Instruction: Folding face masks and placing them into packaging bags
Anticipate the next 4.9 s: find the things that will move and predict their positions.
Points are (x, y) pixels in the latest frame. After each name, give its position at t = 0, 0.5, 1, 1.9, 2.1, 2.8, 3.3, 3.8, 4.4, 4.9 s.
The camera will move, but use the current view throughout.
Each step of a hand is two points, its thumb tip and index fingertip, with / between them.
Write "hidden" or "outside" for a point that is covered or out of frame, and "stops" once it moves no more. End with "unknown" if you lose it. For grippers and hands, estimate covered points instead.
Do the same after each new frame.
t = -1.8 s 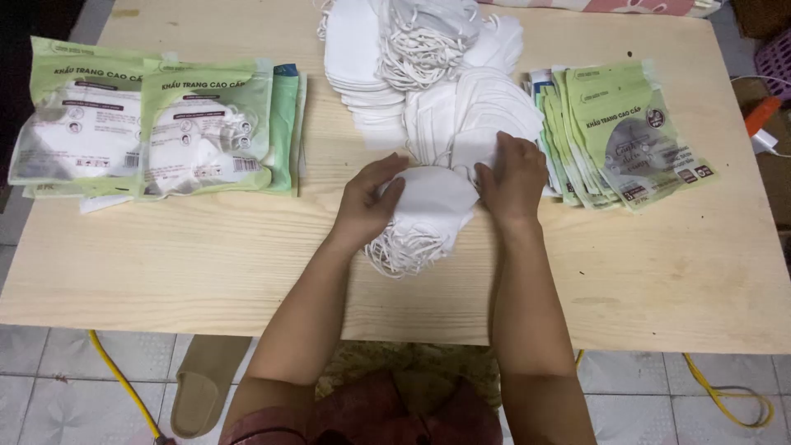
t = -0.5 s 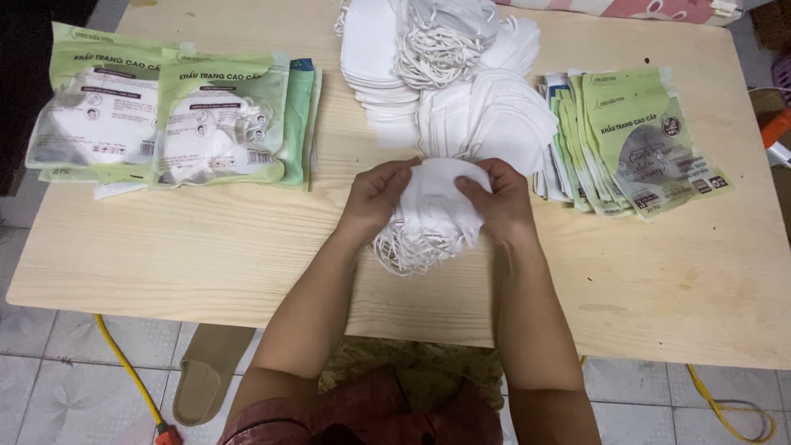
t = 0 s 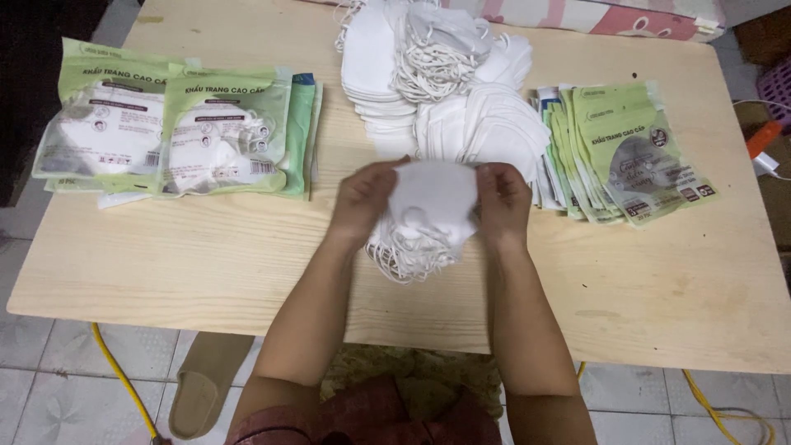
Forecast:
small stack of white face masks: (433, 200) (373, 167) (401, 192) (423, 217) (413, 221) (422, 234) (424, 230) (424, 239) (426, 223) (420, 226)
thick bundle of white face masks: (418, 241) (407, 242) (482, 198) (483, 210) hidden hidden hidden hidden hidden hidden
white face mask: hidden hidden (495, 180) (506, 196) (451, 230) (431, 232) hidden hidden hidden hidden
white face mask: hidden hidden hidden hidden hidden (517, 199) (449, 227) (433, 241) hidden hidden
left hand: (393, 171)/(403, 162) (328, 152)/(336, 138) (361, 160)/(367, 150) (402, 183)/(404, 161) (407, 186)/(408, 163) (417, 197)/(421, 178) (409, 190)/(411, 167) (422, 209)/(425, 188) (407, 190)/(415, 175) (402, 195)/(408, 182)
right hand: (485, 169)/(481, 170) (400, 236)/(422, 174) (487, 186)/(528, 135) (542, 179)/(562, 175) (469, 201)/(486, 185) (438, 206)/(452, 199) (466, 207)/(479, 199) (433, 207)/(443, 202) (496, 190)/(514, 168) (514, 175)/(530, 173)

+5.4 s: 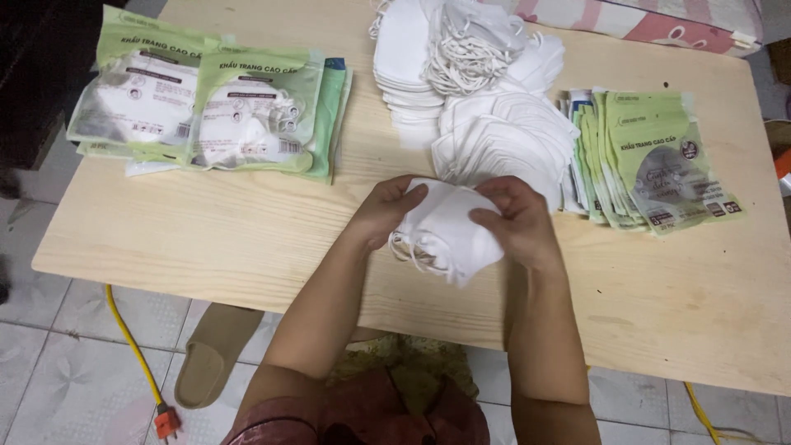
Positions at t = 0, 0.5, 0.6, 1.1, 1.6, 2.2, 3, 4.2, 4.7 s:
white face mask: (460, 231) (443, 234) (441, 233) (436, 228) hidden hidden hidden hidden hidden
white face mask: hidden hidden hidden (528, 193) (482, 223) (440, 230) hidden hidden hidden
left hand: (426, 190)/(434, 185) (431, 187)/(443, 192) (433, 186)/(444, 193) (424, 182)/(435, 192) (417, 183)/(429, 188) (440, 199)/(445, 194) (426, 192)/(438, 176) stops
right hand: (470, 217)/(482, 192) (446, 214)/(455, 200) (445, 214)/(459, 191) (442, 201)/(456, 188) (494, 199)/(515, 193) (451, 203)/(461, 194) (548, 178)/(558, 179) (516, 198)/(533, 187) (528, 188)/(567, 180)

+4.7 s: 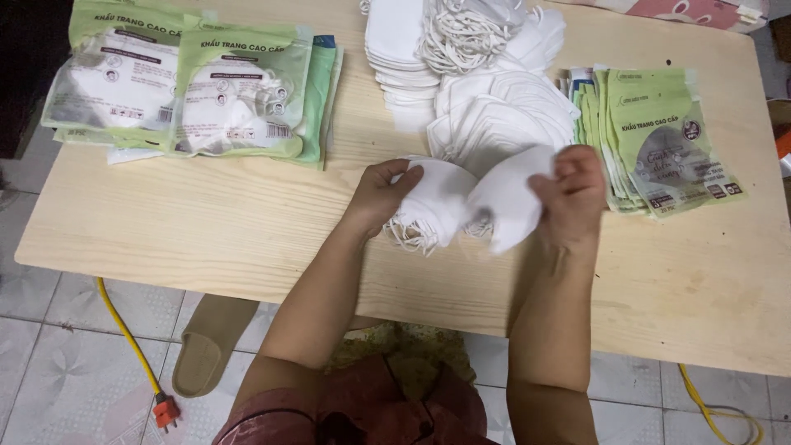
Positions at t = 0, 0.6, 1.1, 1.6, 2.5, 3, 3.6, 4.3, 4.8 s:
small stack of white face masks: (433, 203) (440, 219) (441, 215) (439, 212) (440, 216) (439, 221) (437, 199) (427, 209) (437, 218)
white face mask: (510, 195) (447, 218) hidden hidden hidden hidden hidden hidden hidden
white face mask: hidden hidden (506, 179) (511, 183) (455, 215) (447, 222) hidden hidden hidden
white face mask: hidden hidden hidden hidden hidden hidden (499, 175) (483, 209) (443, 221)
left hand: (423, 172)/(427, 171) (428, 178)/(440, 184) (428, 181)/(436, 180) (425, 177)/(433, 177) (427, 177)/(435, 179) (435, 183)/(438, 181) (405, 164)/(414, 156) (420, 174)/(430, 172) (433, 182)/(439, 178)
right hand: (527, 171)/(566, 161) (452, 195)/(470, 175) (510, 180)/(529, 161) (525, 169)/(537, 161) (463, 188)/(472, 166) (448, 193)/(459, 169) (500, 175)/(521, 157) (486, 183)/(512, 150) (445, 202)/(457, 174)

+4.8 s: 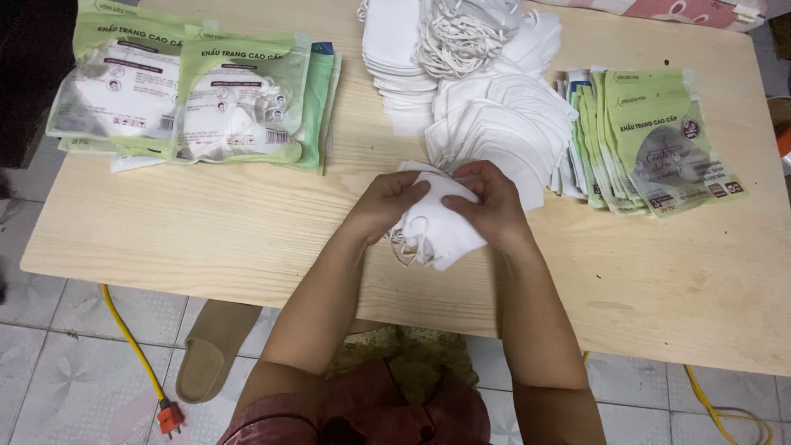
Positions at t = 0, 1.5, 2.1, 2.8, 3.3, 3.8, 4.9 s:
white face mask: hidden hidden (492, 172) (531, 159) (446, 222) (443, 217) hidden
right hand: (444, 204)/(456, 176) (449, 196)/(460, 185) (496, 177)/(508, 164) (565, 154)/(586, 156) (459, 198)/(466, 177) (463, 189)/(469, 179) (505, 170)/(530, 149)

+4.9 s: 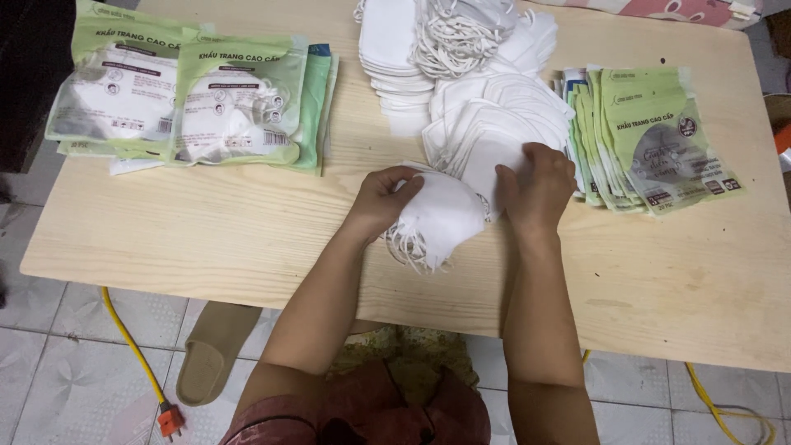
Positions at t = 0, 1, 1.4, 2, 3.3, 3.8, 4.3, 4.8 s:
white face mask: (492, 167) (480, 192) (442, 211) hidden hidden hidden hidden hidden
white face mask: hidden hidden (509, 145) (513, 150) (450, 202) hidden hidden hidden
white face mask: hidden hidden hidden hidden (498, 150) (518, 156) (451, 209) (450, 209)
right hand: (503, 169)/(527, 147) (498, 158)/(507, 155) (475, 171)/(479, 171) (548, 154)/(566, 157) (503, 170)/(526, 151) (551, 155)/(563, 157) (468, 192)/(475, 184) (499, 161)/(504, 160)

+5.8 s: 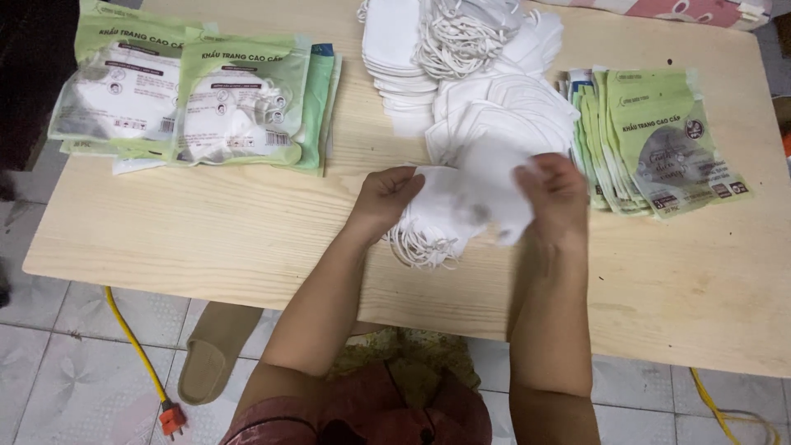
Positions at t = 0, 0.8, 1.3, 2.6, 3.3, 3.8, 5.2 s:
white face mask: (497, 185) (453, 207) hidden hidden hidden hidden hidden
white face mask: hidden hidden hidden (494, 149) (542, 141) (458, 207) hidden
white face mask: hidden hidden hidden hidden hidden (496, 147) (481, 192)
right hand: (514, 166)/(530, 161) (487, 166)/(493, 164) (516, 171)/(540, 152) (505, 163)/(522, 156) (577, 154)/(590, 162) (473, 192)/(483, 185) (490, 177)/(506, 173)

